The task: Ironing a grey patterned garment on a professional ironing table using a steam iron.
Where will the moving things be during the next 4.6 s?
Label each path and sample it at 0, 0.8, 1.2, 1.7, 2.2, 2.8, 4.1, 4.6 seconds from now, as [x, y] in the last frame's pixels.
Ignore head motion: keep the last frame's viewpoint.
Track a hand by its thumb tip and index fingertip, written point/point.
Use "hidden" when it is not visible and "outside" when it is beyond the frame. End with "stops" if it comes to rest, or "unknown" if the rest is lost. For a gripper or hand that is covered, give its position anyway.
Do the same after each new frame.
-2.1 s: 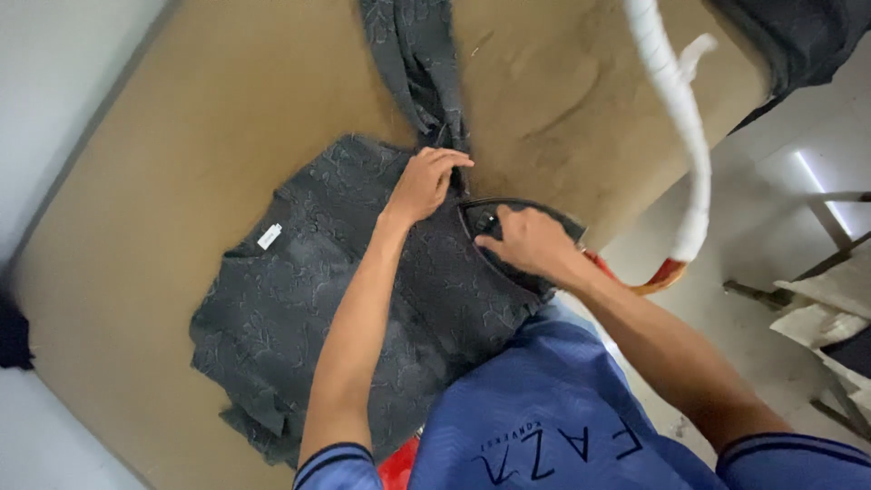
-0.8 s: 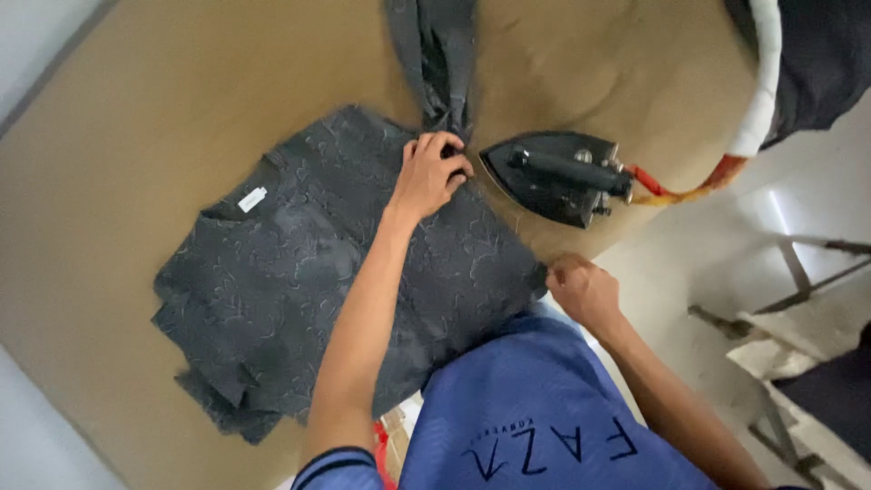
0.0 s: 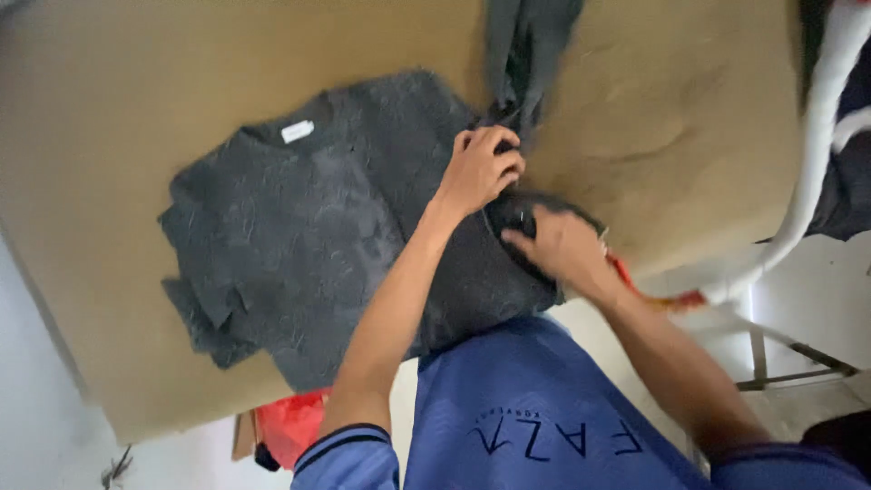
grey patterned garment: [361, 218] [371, 229] [365, 225] [404, 196] [376, 231] [366, 225] [364, 237] [364, 237]
black steam iron with hose: [542, 242] [378, 305] [314, 266] [320, 264] [320, 264] [329, 314] [315, 339] [479, 248]
left hand: [517, 176]/[514, 171] [173, 306]/[155, 294] [248, 370]/[235, 367] [295, 391]/[291, 393] [260, 391]/[251, 392] [218, 315]/[216, 314] [190, 378]/[187, 371] [306, 306]/[290, 292]
right hand: [507, 241]/[541, 233] [312, 333]/[356, 298] [247, 287]/[283, 255] [430, 333]/[452, 323] [391, 334]/[404, 318] [234, 366]/[267, 328] [218, 398]/[252, 367] [400, 270]/[434, 257]

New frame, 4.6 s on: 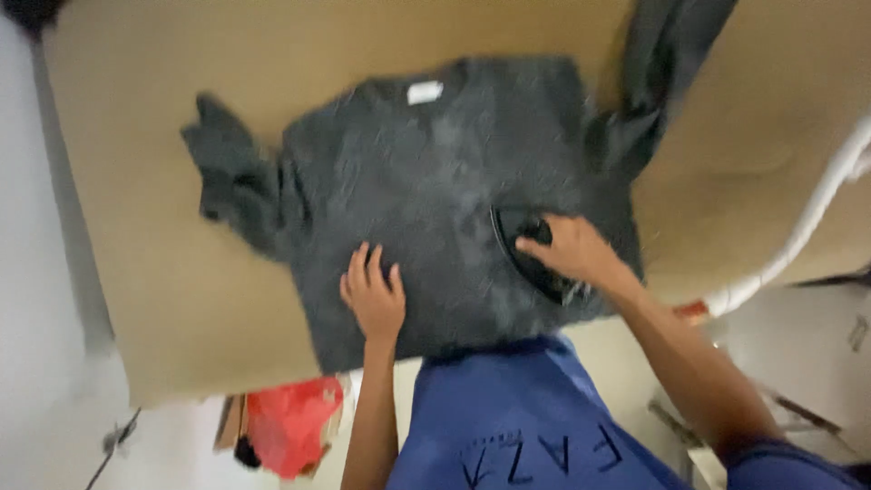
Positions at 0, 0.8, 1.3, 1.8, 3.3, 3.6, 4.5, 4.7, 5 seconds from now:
grey patterned garment: [456, 218] [464, 222] [469, 216] [466, 19] [456, 91] [455, 102] [446, 96] [442, 96] [459, 97]
black steam iron with hose: [544, 249] [710, 185] [701, 202] [701, 202] [718, 195] [717, 177] [766, 136] stops
left hand: [394, 269]/[378, 252] [312, 262]/[288, 273] [289, 159]/[281, 160] outside [534, 165]/[527, 150] [587, 205]/[554, 183] [520, 215]/[510, 211] [525, 220]/[513, 214] [544, 216]/[530, 211]
right hand: [519, 244]/[546, 239] [708, 167]/[729, 166] [636, 95]/[641, 64] outside [674, 86]/[704, 68] [751, 120]/[765, 84] [692, 212]/[715, 178] [690, 205]/[701, 179] [727, 217]/[742, 189]

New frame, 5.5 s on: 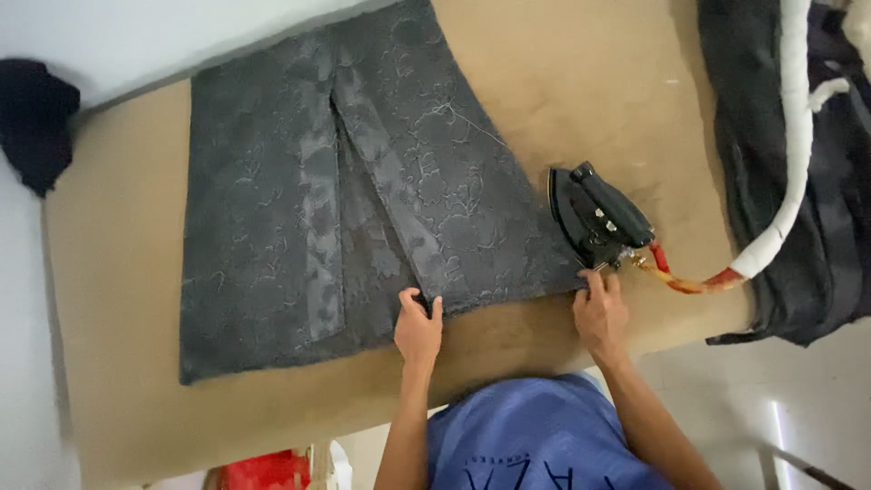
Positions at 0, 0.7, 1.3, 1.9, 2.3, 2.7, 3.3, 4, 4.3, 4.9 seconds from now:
loose white thread: [472, 125] [466, 122] [493, 114] [406, 263] [418, 274] [410, 263] [401, 275] [392, 267] [387, 321] [391, 322]
left hand: [436, 301]/[416, 295] [552, 275]/[559, 254] [549, 269]/[555, 250] [551, 278]/[556, 260] [554, 281]/[557, 263] [553, 281]/[558, 259] [552, 275]/[555, 262] [553, 285]/[556, 269] stops
right hand: [587, 288]/[584, 273] [490, 119]/[491, 117] [476, 75]/[478, 78] [334, 350]/[330, 352] [486, 210]/[483, 203] [477, 170]/[476, 169] [443, 307]/[438, 303] [407, 304]/[407, 304] [364, 461]/[333, 462] [439, 352]/[446, 350]

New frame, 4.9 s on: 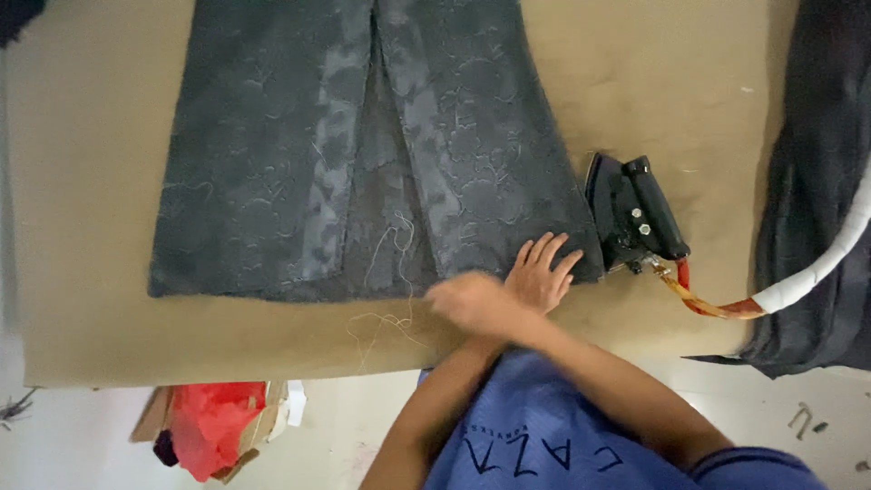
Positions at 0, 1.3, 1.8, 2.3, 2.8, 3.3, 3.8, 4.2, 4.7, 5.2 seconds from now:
grey patterned garment: [365, 143] [366, 125] [365, 122] [366, 117] [370, 135] [379, 162] stops
black steam iron with hose: [633, 214] [633, 214] [633, 186] [539, 58] [586, 208] [586, 265] [545, 277] [506, 269] [416, 115] [450, 263]
left hand: [571, 273]/[582, 253] [507, 268]/[499, 252] [609, 293]/[609, 259] [612, 275]/[616, 264] [591, 284]/[597, 270] [445, 285]/[435, 273] [449, 271]/[441, 281] [440, 266]/[434, 263] [438, 280]/[438, 267] [394, 361]/[396, 335]
right hand: [443, 314]/[449, 314] [581, 287]/[587, 263] [624, 177]/[648, 183] [520, 23]/[551, 16] [568, 176]/[598, 191] [557, 282]/[567, 249] [511, 296]/[520, 263] [478, 265]/[501, 244] [387, 93]/[429, 94] [423, 249]/[454, 246]

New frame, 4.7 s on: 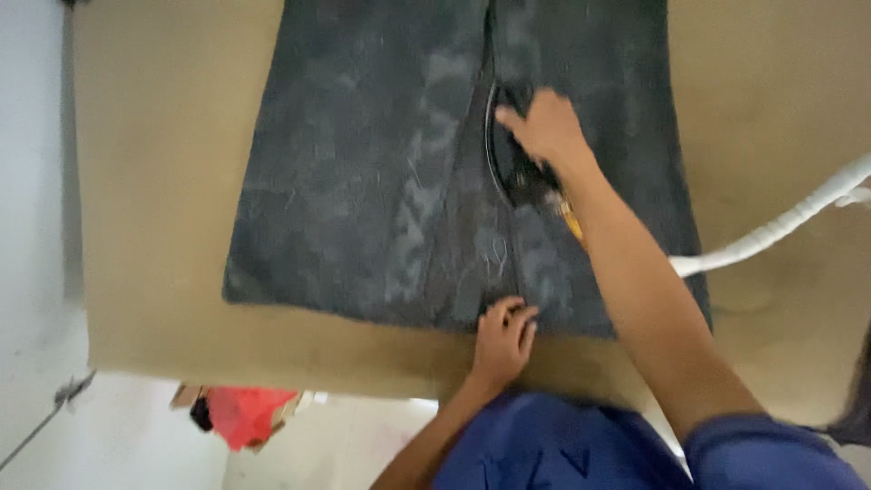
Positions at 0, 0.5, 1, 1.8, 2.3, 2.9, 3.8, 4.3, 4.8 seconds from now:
grey patterned garment: [470, 163] [470, 163] [470, 163] [470, 163] [470, 163] [470, 163] [435, 227] [421, 194] [439, 152]
black steam iron with hose: [524, 143] [548, 310] [536, 327] [470, 347] [458, 245] [425, 271] [337, 323] [284, 323] [313, 149]
left hand: [532, 327]/[533, 312] [467, 395]/[472, 370] [474, 375]/[469, 367] [410, 334]/[418, 315] [418, 322]/[421, 312] [354, 331]/[363, 324] [234, 280]/[238, 280] [212, 279]/[208, 275] [243, 221]/[244, 223]
right hand: [500, 119]/[541, 120] [525, 296]/[553, 293] [506, 316]/[534, 300] [442, 354]/[483, 333] [423, 221]/[473, 211] [407, 240]/[437, 248] [290, 340]/[321, 312] [228, 339]/[267, 312] [279, 117]/[322, 126]

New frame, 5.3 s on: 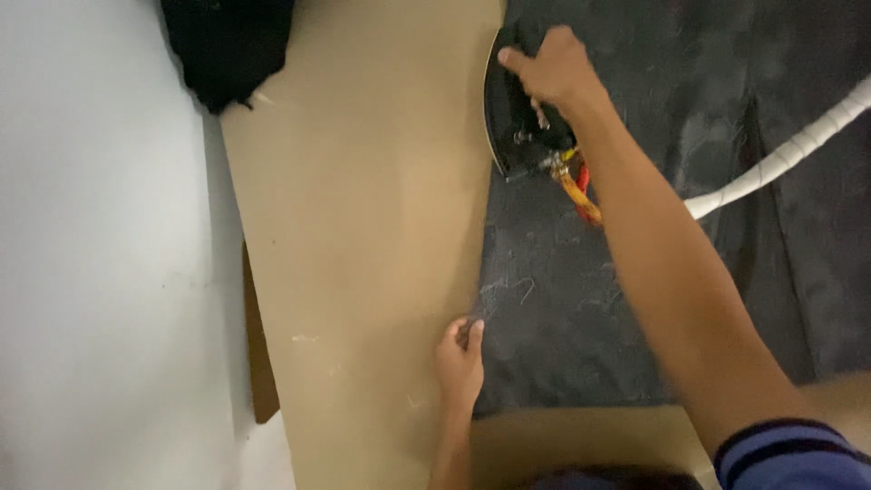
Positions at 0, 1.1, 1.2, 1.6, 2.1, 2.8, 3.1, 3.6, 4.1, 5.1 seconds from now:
grey patterned garment: [694, 204] [684, 283] [702, 286] [743, 288] [724, 279] [742, 246] [742, 246] [783, 275] [819, 265] [796, 232]
black steam iron with hose: [528, 106] [489, 390] [495, 417] [572, 368] [621, 451] [820, 341] [766, 360] [795, 447] [857, 401] outside
left hand: [479, 325]/[467, 322] [456, 421]/[452, 417] [440, 427]/[439, 422] [469, 406]/[450, 397] [480, 412]/[459, 402] [726, 397]/[727, 385] [701, 392]/[704, 376] [726, 411]/[735, 399] [754, 444]/[763, 434] [526, 265]/[495, 258]
right hand: [505, 57]/[538, 61] [451, 404]/[472, 365] [451, 442]/[470, 395] [534, 408]/[549, 361] outside/[614, 442] [806, 326]/[813, 306] [748, 346]/[752, 321] [766, 473]/[770, 445] [824, 422]/[818, 397] outside

